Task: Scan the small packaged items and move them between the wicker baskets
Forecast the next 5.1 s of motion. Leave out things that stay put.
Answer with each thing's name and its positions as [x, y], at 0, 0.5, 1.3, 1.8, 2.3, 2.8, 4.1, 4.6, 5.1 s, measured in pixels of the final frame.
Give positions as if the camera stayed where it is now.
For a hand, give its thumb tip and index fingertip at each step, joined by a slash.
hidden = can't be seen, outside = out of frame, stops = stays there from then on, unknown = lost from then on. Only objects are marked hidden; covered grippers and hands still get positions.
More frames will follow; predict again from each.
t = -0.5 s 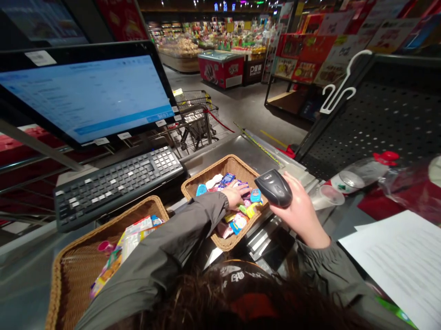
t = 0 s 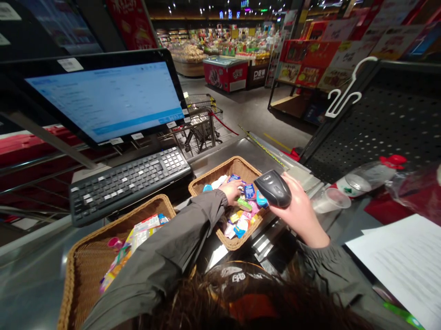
black handheld barcode scanner: [273, 189] [273, 192] [272, 188] [216, 202] [155, 253] [149, 265] [178, 247] [242, 196] [263, 193]
green candy stick pack: [244, 204] [244, 204] [237, 183] [161, 187] [49, 226] [66, 232] [163, 254] [164, 249] [165, 243]
left hand: [238, 205]/[239, 200] [234, 211]/[244, 198] [234, 187]/[236, 182] [171, 180]/[171, 172] [94, 205]/[91, 191] [91, 218]/[94, 207] [164, 254]/[164, 244] [188, 238]/[189, 219] [234, 237]/[247, 226]
right hand: [269, 201]/[272, 181] [270, 204]/[273, 183] [268, 201]/[271, 180] [221, 218]/[210, 194] [169, 268]/[137, 246] [163, 281]/[135, 259] [185, 263]/[174, 244] [239, 213]/[240, 188] [260, 208]/[262, 184]

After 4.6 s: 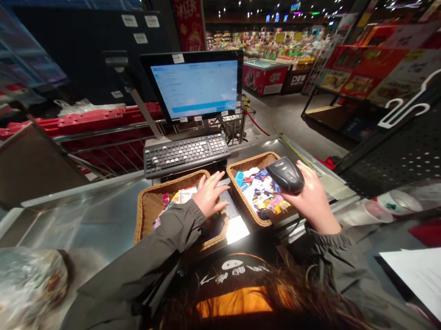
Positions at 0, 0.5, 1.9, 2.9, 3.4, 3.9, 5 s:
black handheld barcode scanner: [285, 175] [304, 178] [305, 172] [306, 176] [309, 177] [290, 171] [227, 194]
white and orange candy egg: hidden hidden hidden hidden [257, 190] [238, 149] [177, 169]
left hand: [227, 203]/[229, 189] [260, 218]/[273, 212] [265, 211]/[268, 198] [253, 204]/[248, 194] [254, 200]/[255, 189] [240, 162]/[247, 149] [176, 183]/[191, 166]
right hand: [280, 189]/[284, 169] [298, 189]/[304, 170] [299, 184]/[306, 165] [300, 187]/[306, 168] [303, 189]/[308, 169] [287, 184]/[285, 162] [233, 206]/[221, 188]

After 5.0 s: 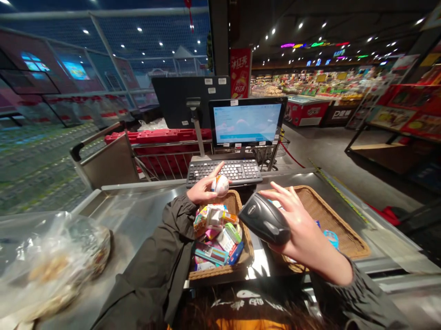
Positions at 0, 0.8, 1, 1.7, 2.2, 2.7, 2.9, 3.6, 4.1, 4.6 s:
black handheld barcode scanner: [264, 218] [258, 222] [284, 215] [357, 222] [357, 218] [346, 214] [335, 209] [261, 205] [249, 211] [249, 213]
white and orange candy egg: [220, 185] [197, 214] [196, 215] [190, 216] stops
yellow candy pack: [303, 231] [303, 231] [303, 231] [303, 231] [303, 229] [297, 207] [288, 187] [225, 169] [212, 172] [207, 175]
left hand: [219, 197]/[230, 185] [195, 212]/[197, 211] [210, 209]/[214, 204] [285, 230]/[294, 224] [292, 231]/[296, 230] [289, 207]/[286, 204] [276, 187]/[272, 185] [220, 172]/[218, 170] [211, 174]/[209, 172] [208, 175]/[207, 174]
right hand: [268, 232]/[259, 211] [263, 237]/[256, 218] [287, 231]/[283, 209] [349, 235]/[355, 218] [350, 230]/[355, 213] [339, 225]/[345, 207] [327, 220]/[335, 200] [263, 220]/[258, 198] [252, 227]/[247, 209] [253, 229]/[245, 207]

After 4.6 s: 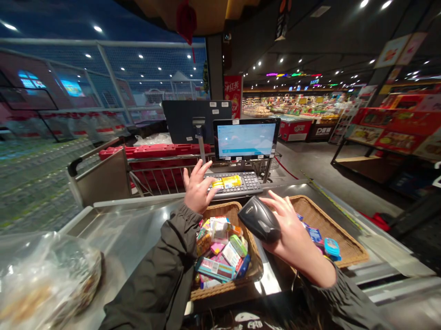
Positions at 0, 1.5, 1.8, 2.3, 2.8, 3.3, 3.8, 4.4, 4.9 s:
black handheld barcode scanner: [259, 219] [258, 221] [276, 218] [331, 213] [340, 213] [334, 207] [334, 207] [327, 207] [332, 212]
yellow candy pack: [226, 182] [226, 218] [234, 225] stops
white stick sachet with purple ends: hidden hidden hidden hidden hidden [282, 225] [276, 220] [274, 223] [271, 222]
left hand: [218, 186]/[216, 184] [221, 218]/[219, 220] [226, 215]/[227, 212] [278, 231]/[275, 221] [298, 246]/[296, 243] [290, 232]/[288, 231] [272, 217]/[273, 215] [267, 221]/[269, 217] [265, 218]/[262, 221]
right hand: [264, 234]/[255, 213] [262, 235]/[256, 220] [280, 232]/[274, 214] [328, 227]/[329, 210] [336, 225]/[337, 209] [334, 218]/[333, 203] [332, 220]/[333, 204] [326, 219]/[326, 204] [331, 224]/[331, 208]

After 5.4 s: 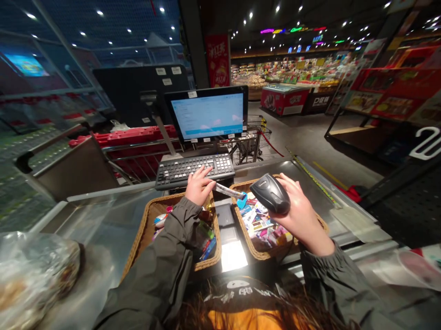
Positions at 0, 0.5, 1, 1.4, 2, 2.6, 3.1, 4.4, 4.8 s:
black handheld barcode scanner: [270, 194] [232, 198] [213, 207] [207, 211] [206, 215] [267, 197] [295, 196] [300, 190] [296, 190]
white stick sachet with purple ends: [228, 192] [204, 172] [190, 175] [183, 184] [184, 205] stops
left hand: [214, 183]/[216, 187] [181, 168]/[187, 171] [165, 173]/[173, 175] [162, 181]/[168, 185] [171, 201]/[176, 204] [199, 200]/[199, 188] [253, 203]/[253, 204] [263, 209]/[263, 207] [266, 203]/[267, 205]
right hand: [270, 209]/[268, 189] [239, 213]/[230, 194] [219, 221]/[209, 199] [212, 225]/[205, 207] [211, 232]/[204, 212] [263, 211]/[266, 194] [288, 209]/[294, 192] [295, 202]/[299, 185] [292, 203]/[296, 185]

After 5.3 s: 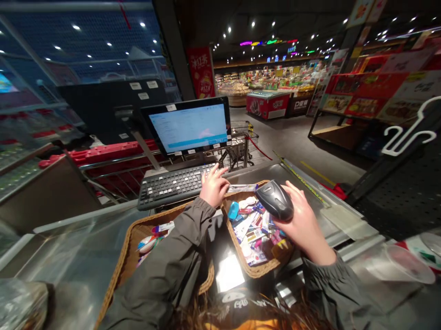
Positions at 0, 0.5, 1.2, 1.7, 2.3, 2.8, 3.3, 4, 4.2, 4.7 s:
black handheld barcode scanner: [274, 200] [233, 207] [206, 228] [198, 235] [188, 239] [185, 239] [254, 215] [287, 208] [284, 205] [288, 201]
white stick sachet with purple ends: [242, 188] [210, 176] [186, 186] [179, 201] [149, 245] [157, 249] [157, 249] [157, 249] [157, 249] hidden
left hand: [227, 185]/[229, 189] [184, 179]/[190, 181] [154, 193]/[162, 195] [148, 207]/[154, 208] [137, 239]/[143, 240] [138, 261]/[137, 261] [198, 236]/[197, 224] [248, 212]/[250, 213] [254, 215]/[258, 216] [255, 213]/[260, 216]
right hand: [272, 214]/[273, 195] [236, 222]/[229, 202] [213, 243]/[200, 222] [205, 252]/[195, 231] [195, 257]/[185, 238] [192, 257]/[183, 236] [253, 231]/[252, 208] [283, 222]/[284, 201] [282, 219]/[283, 201] [284, 213]/[288, 195]

